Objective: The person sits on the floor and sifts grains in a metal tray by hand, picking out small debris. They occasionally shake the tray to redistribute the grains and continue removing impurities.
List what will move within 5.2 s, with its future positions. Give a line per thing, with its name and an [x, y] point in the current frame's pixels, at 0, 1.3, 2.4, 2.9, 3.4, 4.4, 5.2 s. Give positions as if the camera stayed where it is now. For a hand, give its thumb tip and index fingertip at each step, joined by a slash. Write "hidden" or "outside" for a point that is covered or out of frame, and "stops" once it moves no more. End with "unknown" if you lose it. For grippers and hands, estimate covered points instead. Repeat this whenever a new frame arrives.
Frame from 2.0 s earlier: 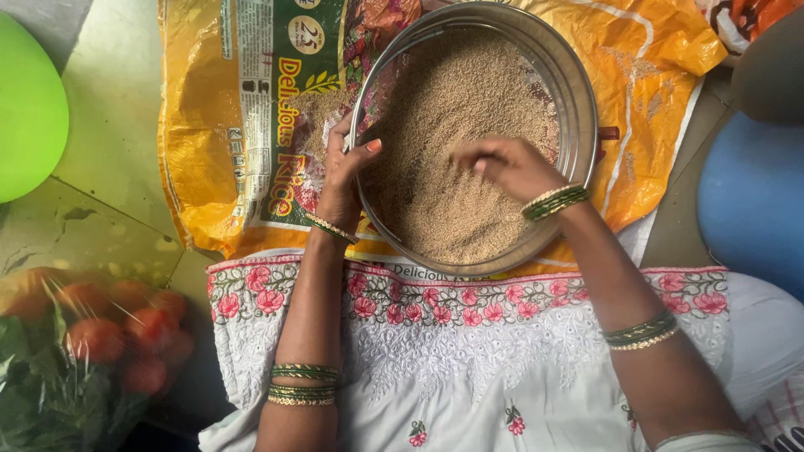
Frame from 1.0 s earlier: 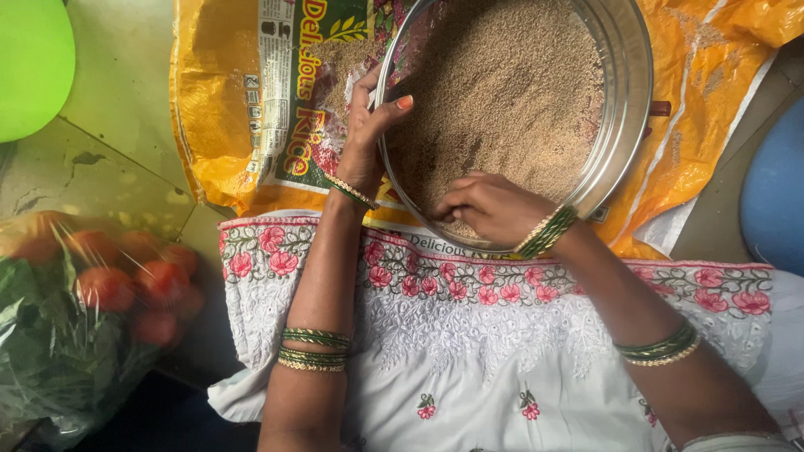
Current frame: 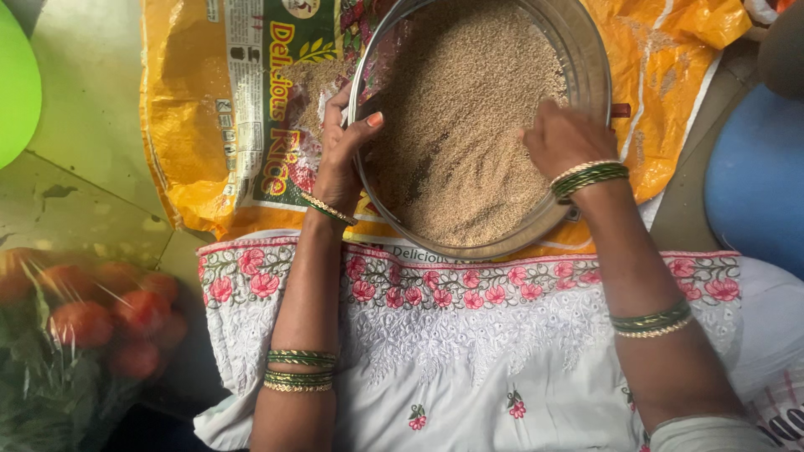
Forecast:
right hand: [520, 132]/[538, 139] [486, 163]/[474, 128] [481, 188]/[483, 195] [662, 64]/[684, 39] [483, 128]/[483, 127] [490, 104]/[493, 109] [499, 181]/[484, 191]

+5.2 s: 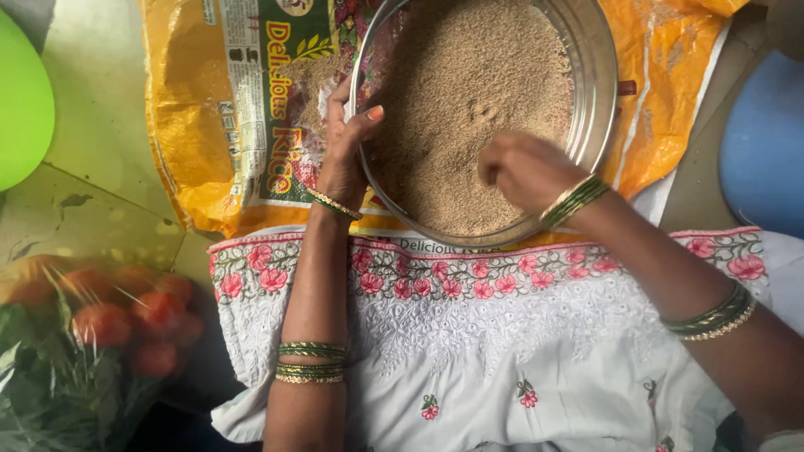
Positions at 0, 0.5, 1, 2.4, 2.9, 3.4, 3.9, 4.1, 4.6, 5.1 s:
right hand: [505, 170]/[490, 181] [474, 183]/[452, 194] [458, 194]/[433, 205] [443, 204]/[457, 197] [562, 85]/[535, 64] [473, 183]/[460, 179] [456, 191]/[433, 193] [437, 202]/[410, 190] [524, 178]/[542, 181] [447, 218]/[458, 212]

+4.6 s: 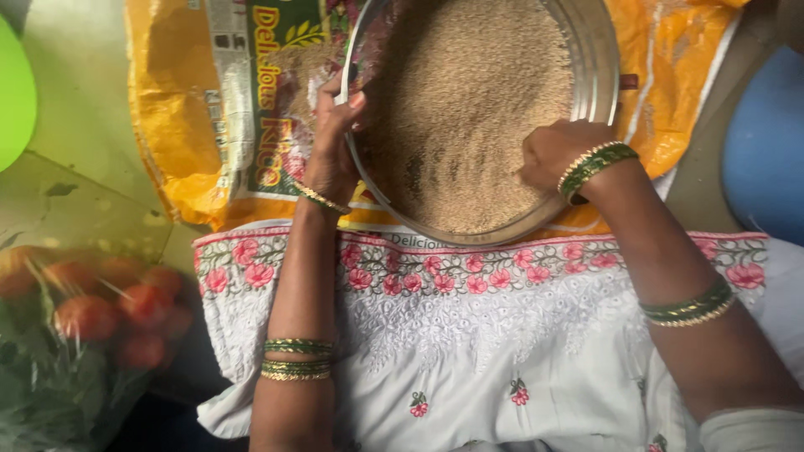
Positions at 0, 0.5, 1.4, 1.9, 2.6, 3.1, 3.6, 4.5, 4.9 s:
right hand: [524, 171]/[543, 174] [445, 212]/[457, 206] [501, 169]/[482, 158] [461, 196]/[436, 195] [499, 132]/[511, 133] [485, 214]/[501, 208] [520, 147]/[516, 156] [552, 92]/[545, 96] [482, 180]/[472, 183]

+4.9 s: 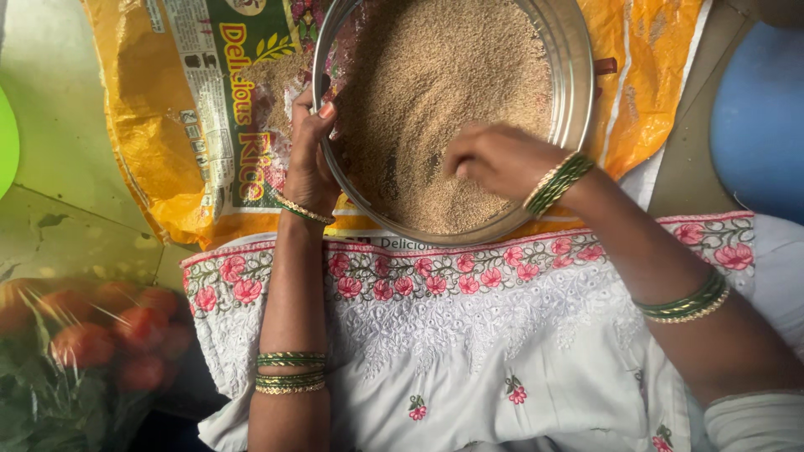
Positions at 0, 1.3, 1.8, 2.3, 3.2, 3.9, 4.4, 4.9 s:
right hand: [462, 180]/[453, 182] [465, 192]/[448, 200] [500, 180]/[495, 189] [449, 222]/[418, 231] [455, 139]/[446, 143] [447, 174]/[456, 177] [447, 170]/[456, 178] [441, 157]/[447, 158]

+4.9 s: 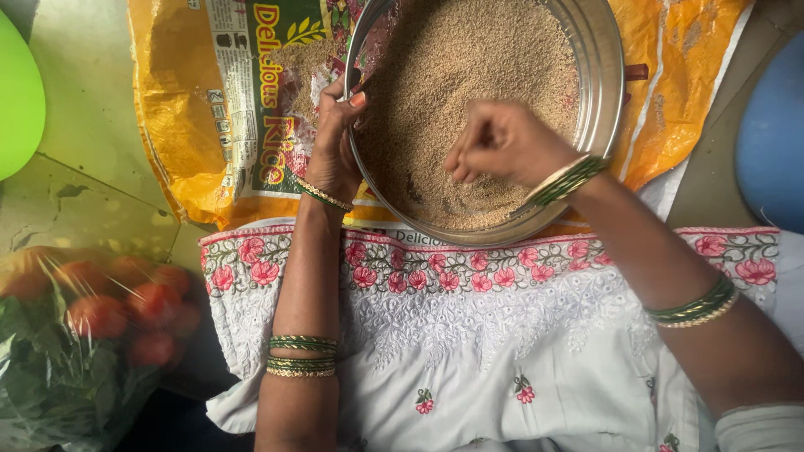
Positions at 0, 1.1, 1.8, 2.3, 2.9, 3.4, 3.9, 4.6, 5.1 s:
left hand: [359, 102]/[354, 78] [356, 95]/[353, 77] [357, 98]/[356, 77] [357, 97]/[355, 75] [357, 97]/[356, 79] [355, 94]/[354, 83] [351, 96]/[354, 83] [335, 90]/[348, 84] [341, 91]/[350, 89]
right hand: [463, 153]/[469, 154] [449, 204]/[456, 199] [465, 149]/[465, 151] [455, 146]/[464, 145] [456, 134]/[457, 128] [437, 149]/[437, 145] [437, 140]/[442, 141] [426, 164]/[429, 161] [423, 165]/[428, 164]

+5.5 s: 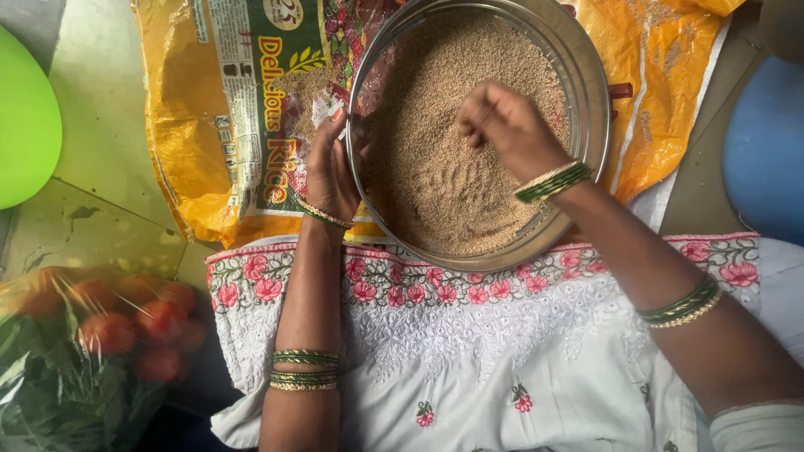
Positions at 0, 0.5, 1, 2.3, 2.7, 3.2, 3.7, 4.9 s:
round metal sieve with grains: [480, 132] [478, 138] [480, 139] [468, 135] [393, 27] [529, 26] [522, 74] [437, 93]
left hand: [339, 117]/[348, 115] [340, 112]/[356, 98] [345, 113]/[358, 101] [349, 132]/[348, 99] [269, 128]/[277, 97] [340, 149]/[382, 110] [314, 219]/[372, 145] [263, 248]/[319, 196]
right hand: [466, 108]/[468, 122] [456, 144]/[455, 142] [444, 167]/[446, 164] [566, 55]/outside [528, 97]/[583, 31] [655, 38]/[633, 31] [657, 51]/[632, 26] [601, 76]/[602, 0]

